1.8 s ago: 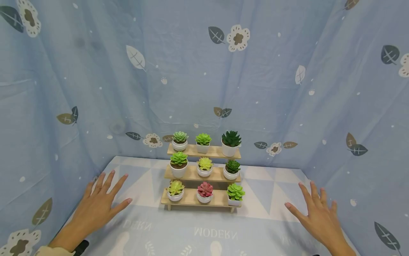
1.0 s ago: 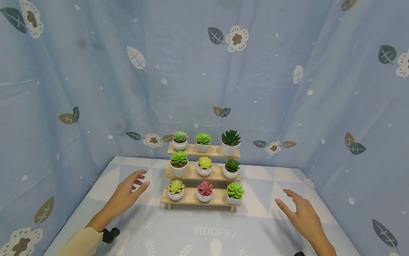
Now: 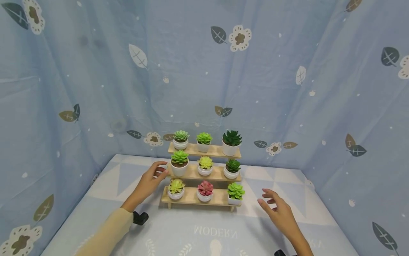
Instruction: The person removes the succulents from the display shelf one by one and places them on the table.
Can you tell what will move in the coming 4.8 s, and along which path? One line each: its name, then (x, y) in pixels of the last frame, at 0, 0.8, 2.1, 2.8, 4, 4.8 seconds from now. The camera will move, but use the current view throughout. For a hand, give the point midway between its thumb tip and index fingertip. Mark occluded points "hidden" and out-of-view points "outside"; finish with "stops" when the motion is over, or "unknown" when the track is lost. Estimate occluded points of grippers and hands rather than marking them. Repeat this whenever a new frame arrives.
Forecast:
bright green succulent in square white pot: (236, 193) (236, 193) (236, 193) (235, 193) (248, 195) (263, 202)
right hand: (258, 194) (248, 191) (233, 192) (234, 192) (245, 195) (261, 201)

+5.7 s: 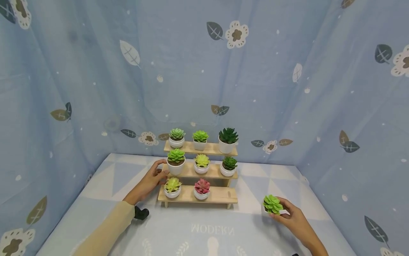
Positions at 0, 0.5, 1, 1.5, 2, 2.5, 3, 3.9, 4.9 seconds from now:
bright green succulent in square white pot: (272, 206) (276, 210) (283, 214) (287, 220) (290, 222) (291, 225) stops
right hand: (269, 205) (274, 209) (281, 213) (287, 219) (290, 222) (292, 225) (293, 224) (278, 197) (238, 191)

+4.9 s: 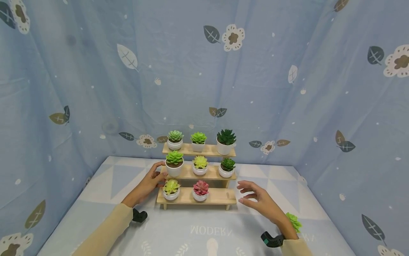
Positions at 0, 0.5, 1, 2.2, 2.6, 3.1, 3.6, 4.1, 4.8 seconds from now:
red succulent in round white pot: (200, 191) (200, 191) (200, 191) (200, 191) (201, 191) (201, 192) (204, 193) (209, 192) (226, 194)
right hand: (237, 191) (220, 190) (210, 188) (197, 189) (196, 190) (197, 190) (200, 191) (204, 190) (222, 193)

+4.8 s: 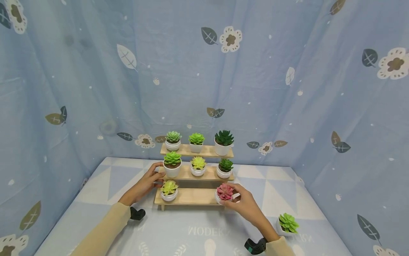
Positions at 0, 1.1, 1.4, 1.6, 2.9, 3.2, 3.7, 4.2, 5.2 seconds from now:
red succulent in round white pot: (224, 194) (245, 203) (249, 207) (251, 210) (255, 220) stops
right hand: (220, 193) (240, 201) (245, 206) (247, 208) (252, 219) (253, 220) (252, 220) (252, 213) (229, 191)

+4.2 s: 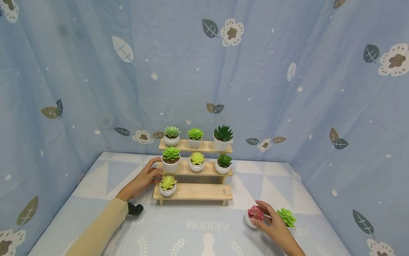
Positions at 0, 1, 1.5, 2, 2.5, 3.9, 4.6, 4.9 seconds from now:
right hand: (251, 209) (228, 188) (204, 186) (184, 185) (175, 184) (166, 184) stops

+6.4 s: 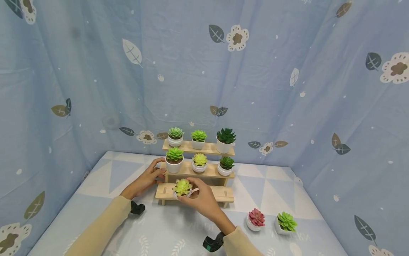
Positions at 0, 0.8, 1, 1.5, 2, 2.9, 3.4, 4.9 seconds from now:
yellow-green succulent in round white pot: (183, 190) (193, 193) (194, 195) (199, 197) (205, 200) (217, 207) (221, 210) (225, 215)
right hand: (180, 188) (190, 191) (192, 192) (196, 195) (202, 198) (213, 205) (218, 208) (222, 215)

